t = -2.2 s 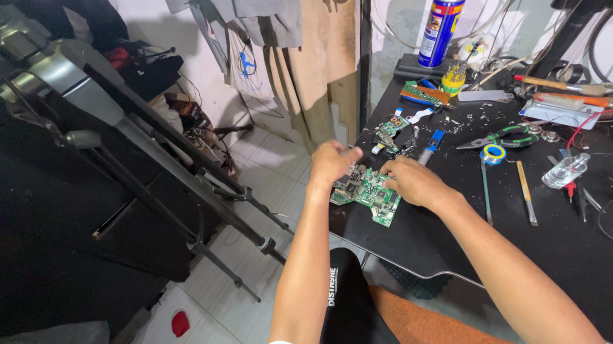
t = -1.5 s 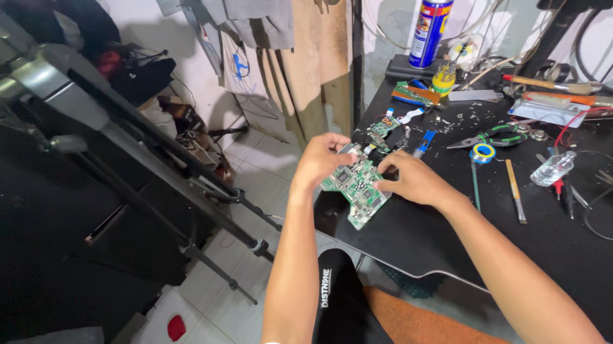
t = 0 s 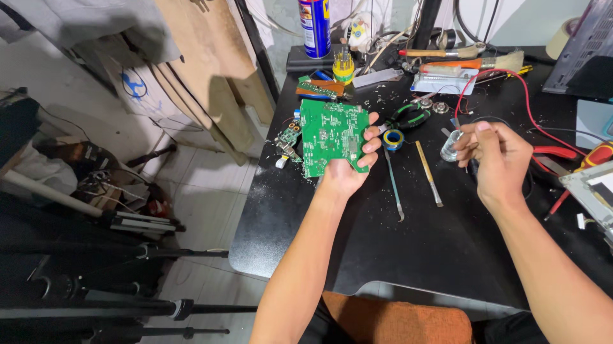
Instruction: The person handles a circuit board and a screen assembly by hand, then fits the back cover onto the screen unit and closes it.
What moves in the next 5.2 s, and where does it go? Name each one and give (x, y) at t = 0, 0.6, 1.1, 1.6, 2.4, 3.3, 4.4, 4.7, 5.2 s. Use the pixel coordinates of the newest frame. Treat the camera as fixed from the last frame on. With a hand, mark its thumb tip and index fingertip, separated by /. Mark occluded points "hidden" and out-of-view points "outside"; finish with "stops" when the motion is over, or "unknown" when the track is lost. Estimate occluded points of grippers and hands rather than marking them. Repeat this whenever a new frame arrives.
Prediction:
large green circuit board: (333, 137) (372, 121) (351, 116) (352, 118) (288, 214) (299, 218) (288, 210) stops
small clear bottle: (452, 147) (462, 141) (480, 108) (490, 100) stops
small wooden-handled brush: (428, 173) (428, 173) (428, 173) (421, 155) (461, 121) (483, 125) stops
thin teal-handled brush: (394, 184) (394, 184) (394, 184) (401, 212) (456, 128) (480, 132) stops
screen assembly: (596, 199) (596, 199) (596, 199) (596, 199) (596, 199) (596, 199) (588, 206) (589, 213) (578, 201)
left hand: (357, 126)/(375, 118) (335, 130)/(343, 125) (320, 129)/(327, 121) (306, 124)/(310, 114) (257, 183)/(253, 181) (272, 190)/(261, 186) (562, 166)/(563, 155) (565, 164)/(558, 168) (528, 146)/(527, 150)
right hand: (482, 124)/(467, 135) (446, 149)/(470, 119) (469, 118)/(499, 87) (380, 182)/(383, 171) (469, 144)/(460, 137) (450, 147)/(451, 143) outside outside outside

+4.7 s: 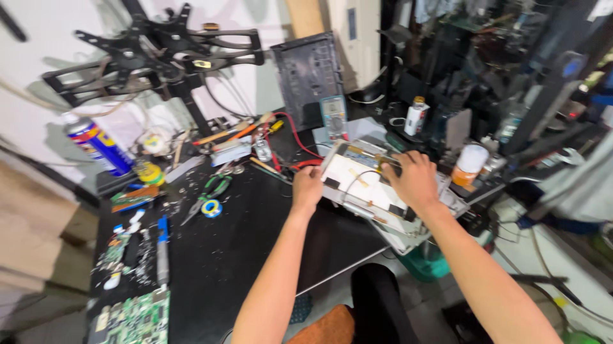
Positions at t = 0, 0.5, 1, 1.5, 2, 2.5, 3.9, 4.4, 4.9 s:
screen assembly: (366, 183) (349, 181) (268, 196) (264, 230) (264, 237) (258, 241) (244, 258) stops
silver back cover: (393, 223) (393, 223) (393, 223) (393, 223) (393, 223) (393, 223) (378, 180) (388, 179) (282, 169)
left hand: (319, 167)/(321, 170) (282, 170)/(288, 171) (191, 219)/(201, 216) (186, 236)/(195, 253) (193, 242)/(192, 253) (192, 245)/(191, 255) (356, 195)/(360, 198) (347, 174)/(353, 169) (255, 167)/(243, 156)
right hand: (384, 168)/(393, 158) (372, 152)/(381, 145) (295, 162)/(302, 156) (284, 190)/(286, 182) (282, 198)/(287, 187) (285, 195)/(288, 190) (383, 178)/(389, 167) (445, 124)/(422, 130) (336, 160)/(351, 152)

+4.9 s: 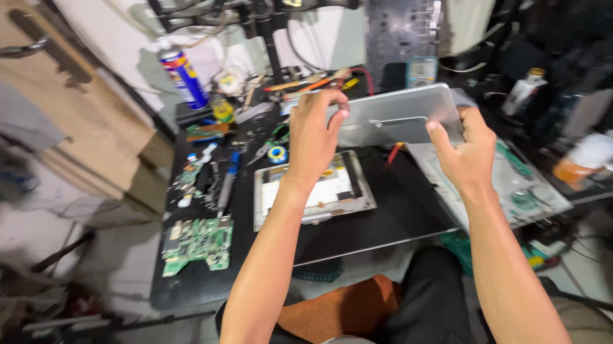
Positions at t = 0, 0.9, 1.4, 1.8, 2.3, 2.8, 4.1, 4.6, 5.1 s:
screen assembly: (316, 191) (316, 191) (316, 191) (314, 219) stops
silver back cover: (393, 117) (313, 179) (317, 184) (318, 185) stops
left hand: (348, 114)/(342, 100) (257, 167)/(256, 173) (259, 170)/(256, 178) (259, 171)/(257, 179) (262, 175)/(258, 178) stops
right hand: (430, 126)/(448, 123) (357, 146)/(361, 134) (357, 153)/(362, 143) (355, 153)/(360, 144) (359, 154)/(364, 148) (355, 152)/(360, 148) (360, 148)/(367, 150) (356, 150)/(362, 152) (356, 153)/(369, 160)

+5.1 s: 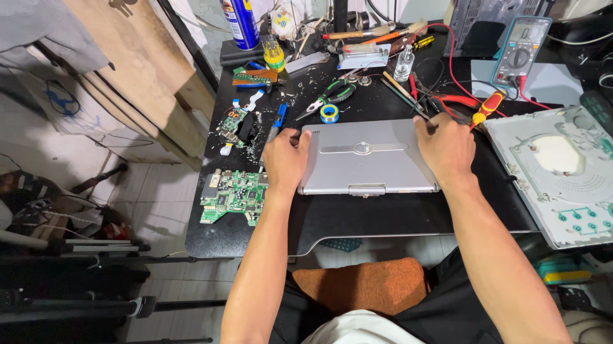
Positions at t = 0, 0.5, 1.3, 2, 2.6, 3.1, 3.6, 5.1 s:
screen assembly: (367, 190) (363, 181) (362, 178) (359, 175) (362, 175) (352, 128) (329, 130) (438, 92)
silver back cover: (365, 157) (361, 141) (359, 136) (359, 131) (359, 130) (367, 95) (356, 89) (443, 98)
left hand: (308, 132)/(298, 135) (298, 124)/(294, 116) (299, 122)/(289, 105) (301, 121)/(287, 100) (299, 122)/(295, 108) (350, 146)/(361, 139) (356, 145)/(349, 130) (380, 148)/(370, 125)
right hand: (417, 121)/(429, 131) (412, 117)/(417, 107) (415, 112)/(417, 92) (416, 111)/(407, 109) (423, 108)/(411, 108) (430, 107)/(413, 106) (403, 120)/(402, 97) (413, 113)/(411, 95)

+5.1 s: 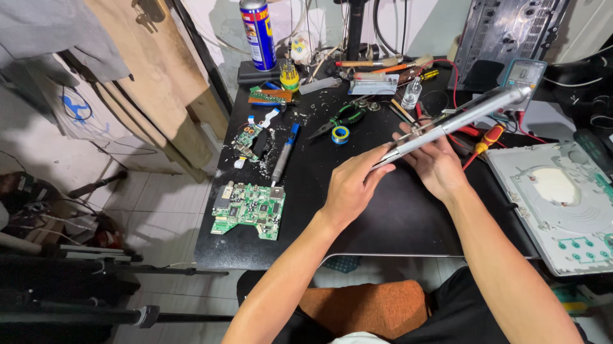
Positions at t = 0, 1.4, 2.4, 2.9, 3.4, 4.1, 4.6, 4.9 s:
screen assembly: (448, 120) (454, 138) (450, 115) (381, 104) (377, 106) (386, 107) (364, 140) (363, 141)
silver back cover: (452, 126) (457, 142) (452, 122) (420, 121) (421, 118) (426, 120) (404, 145) (402, 145)
left hand: (393, 168)/(386, 146) (381, 164)/(377, 143) (382, 161)/(376, 140) (360, 155)/(374, 156) (354, 156)/(367, 157) (364, 161)/(378, 158) (365, 163)/(371, 165) (370, 178)/(374, 159)
right hand: (421, 138)/(419, 121) (433, 135)/(423, 138) (425, 147)/(421, 131) (441, 139)/(442, 114) (440, 139)/(447, 116) (446, 127)/(446, 115) (428, 140)/(432, 119) (425, 139)/(430, 126)

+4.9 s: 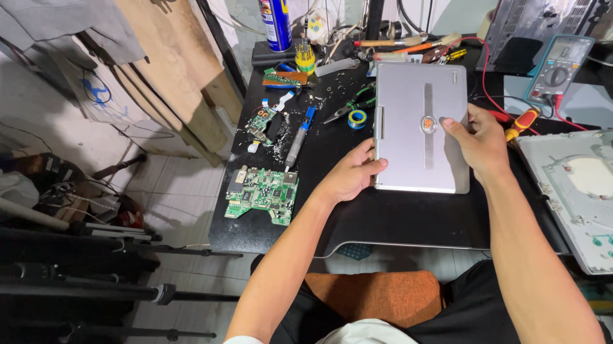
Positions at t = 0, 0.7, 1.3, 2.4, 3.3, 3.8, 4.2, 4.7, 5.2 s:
screen assembly: (379, 122) (378, 123) (385, 104) (373, 142) (375, 170) (385, 168) (387, 169) (394, 170) (398, 174)
silver back cover: (421, 127) (419, 127) (431, 108) (418, 142) (409, 132) (410, 133) (414, 134) (408, 132) (402, 130)
left hand: (386, 162)/(391, 142) (391, 169)/(395, 152) (385, 154)/(393, 159) (423, 180)/(449, 162) (449, 187)/(468, 146) (468, 182)/(483, 150) (472, 184)/(486, 154) (410, 118)/(390, 92) (336, 95)/(341, 94)
right hand: (447, 120)/(454, 105) (440, 121)/(445, 107) (462, 107)/(465, 96) (451, 124)/(429, 125) (507, 99)/(445, 98) (508, 99)/(449, 90) (515, 97)/(452, 95) (475, 100)/(452, 108) (479, 99)/(469, 100)

